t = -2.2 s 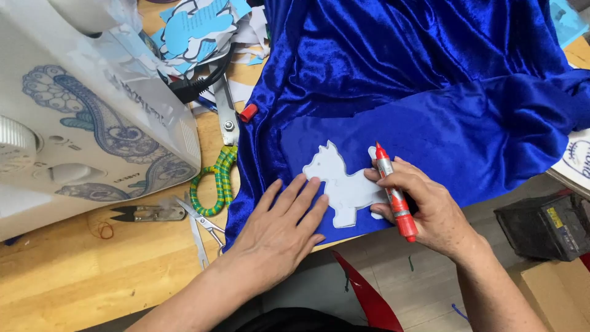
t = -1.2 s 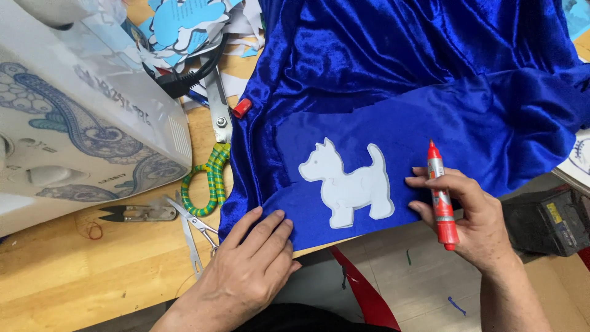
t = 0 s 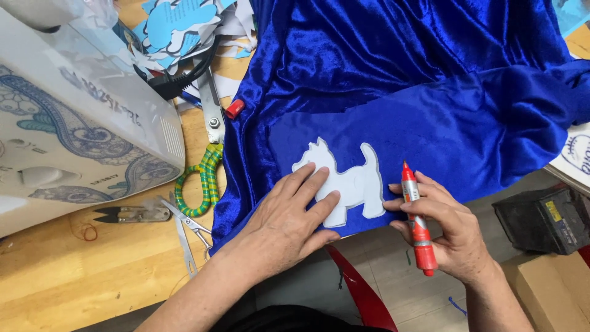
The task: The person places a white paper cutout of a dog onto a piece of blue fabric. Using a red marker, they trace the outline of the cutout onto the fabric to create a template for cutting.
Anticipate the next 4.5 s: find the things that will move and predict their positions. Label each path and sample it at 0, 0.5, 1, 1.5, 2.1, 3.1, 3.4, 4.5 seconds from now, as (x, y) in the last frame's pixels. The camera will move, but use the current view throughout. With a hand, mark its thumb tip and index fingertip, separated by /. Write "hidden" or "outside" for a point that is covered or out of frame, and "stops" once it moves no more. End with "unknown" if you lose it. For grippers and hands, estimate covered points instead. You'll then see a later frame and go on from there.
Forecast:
red marker: (417, 219) (417, 214) (399, 187) (402, 186) (400, 188) (397, 186) (397, 186) (407, 184)
left hand: (338, 236)/(335, 195) (338, 230)/(334, 196) (336, 228)/(333, 199) (331, 230)/(333, 197) (333, 252)/(322, 215) (267, 190)/(271, 197) (292, 208)/(291, 201) (316, 212)/(308, 199)
right hand: (391, 229)/(402, 209) (390, 230)/(403, 204) (376, 201)/(383, 176) (378, 203)/(385, 176) (375, 206)/(382, 177) (371, 204)/(382, 179) (370, 205)/(381, 178) (380, 203)/(397, 172)

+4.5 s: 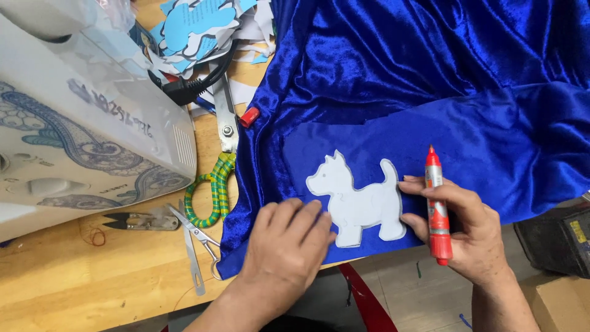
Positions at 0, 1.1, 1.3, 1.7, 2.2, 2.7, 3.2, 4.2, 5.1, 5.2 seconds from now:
red marker: (437, 207) (429, 145) (435, 150) (423, 162) (445, 184) (439, 202) (437, 202) (436, 200) (521, 247) (513, 247)
white paper dog cutout: (356, 203) (366, 200) (368, 200) (369, 201) (365, 200) stops
left hand: (335, 231)/(328, 216) (344, 158)/(342, 157) (347, 158)/(344, 157) (345, 172)/(352, 174) (370, 255)/(358, 215) (370, 252)/(357, 215) (343, 258)/(318, 212) (371, 218)/(388, 201) (380, 224)/(395, 205) (382, 227)/(396, 210)
right hand: (404, 224)/(427, 193) (394, 178)/(419, 131) (399, 179)/(425, 137) (396, 193)/(413, 149) (406, 206)/(435, 168) (404, 223)/(431, 191) (401, 224)/(430, 193) (402, 223)/(428, 190) (485, 235)/(512, 230) (477, 235)/(504, 232)

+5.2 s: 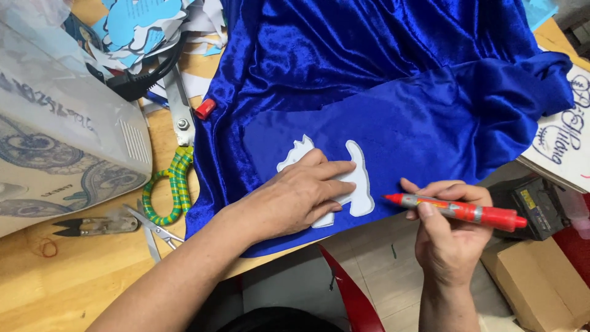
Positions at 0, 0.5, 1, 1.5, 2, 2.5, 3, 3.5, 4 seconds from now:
red marker: (454, 209) (444, 203) (440, 167) (432, 137) (406, 152) (440, 150) (468, 161) (474, 167) (453, 164)
left hand: (341, 207)/(353, 189) (338, 208)/(364, 202) (344, 200)/(359, 186) (341, 197)/(361, 175) (347, 207)/(352, 180) (346, 208)/(351, 184) (334, 207)/(343, 186) stops
right hand: (425, 203)/(446, 197) (414, 193)/(437, 191) (408, 158)/(434, 155) (404, 141)/(423, 129) (380, 155)/(402, 143) (416, 146)/(443, 138) (445, 154)/(474, 149) (453, 160)/(481, 157) (433, 158)/(459, 154)

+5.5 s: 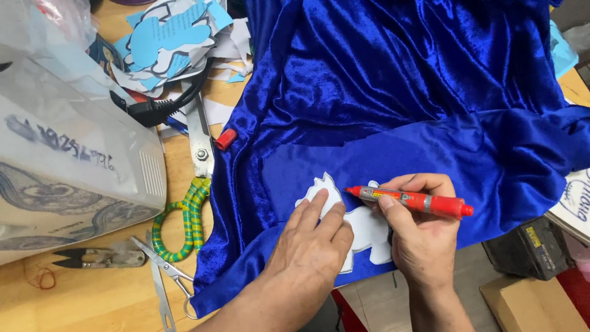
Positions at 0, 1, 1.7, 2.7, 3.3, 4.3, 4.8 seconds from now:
red marker: (408, 200) (383, 168) (382, 170) (384, 173) (385, 174) (393, 176) (397, 178)
left hand: (334, 243)/(344, 226) (344, 253)/(344, 209) (343, 254)/(341, 210) (343, 257)/(342, 210) (342, 255)/(342, 207) stops
right hand: (385, 198)/(409, 189) (360, 170)/(381, 159) (358, 171)/(378, 160) (361, 174)/(381, 164) (362, 173)/(381, 164) (370, 176)/(389, 168) (373, 177)/(392, 169)

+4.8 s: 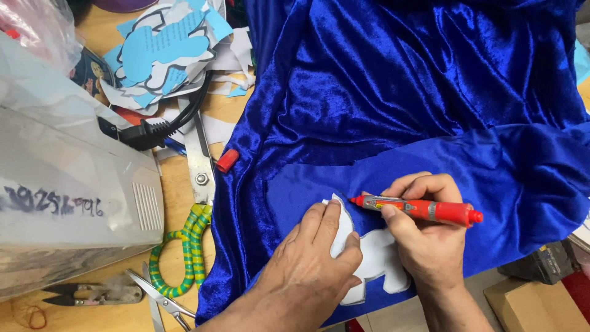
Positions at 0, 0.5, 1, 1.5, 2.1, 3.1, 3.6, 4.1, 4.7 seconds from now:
red marker: (416, 208) (428, 206) (417, 215) (425, 210) (417, 220) (412, 212) (417, 222) stops
right hand: (388, 206)/(409, 199) (402, 204)/(424, 195) (391, 213)/(413, 204) (401, 209)/(423, 198) (388, 216)/(410, 210) (385, 210)/(408, 201) (388, 219)/(411, 212) (388, 219)/(409, 214) (392, 222)/(414, 217)

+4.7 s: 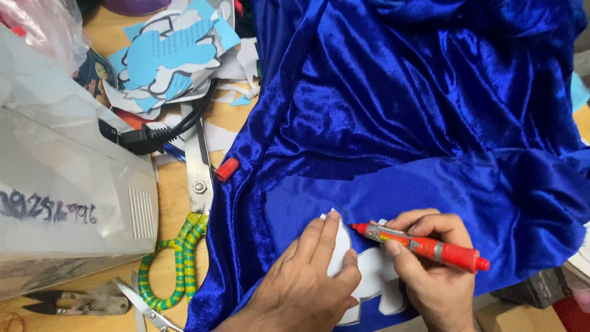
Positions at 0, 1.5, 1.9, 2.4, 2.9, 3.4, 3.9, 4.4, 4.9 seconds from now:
red marker: (419, 245) (416, 247) (416, 247) (417, 247) (420, 249) (427, 253) (440, 256) (425, 260) (430, 263)
left hand: (351, 305)/(354, 256) (353, 305)/(354, 257) (351, 305)/(354, 255) (351, 306)/(354, 255) (348, 297)/(352, 254) (343, 288)/(347, 259) (344, 297)/(348, 259) stops
right hand: (391, 241)/(414, 237) (388, 242)/(410, 237) (388, 242)/(408, 237) (388, 241)/(411, 238) (391, 242)/(412, 238) (396, 247)/(419, 243) (409, 247)/(435, 245) (397, 253)/(419, 249) (400, 256)/(422, 252)

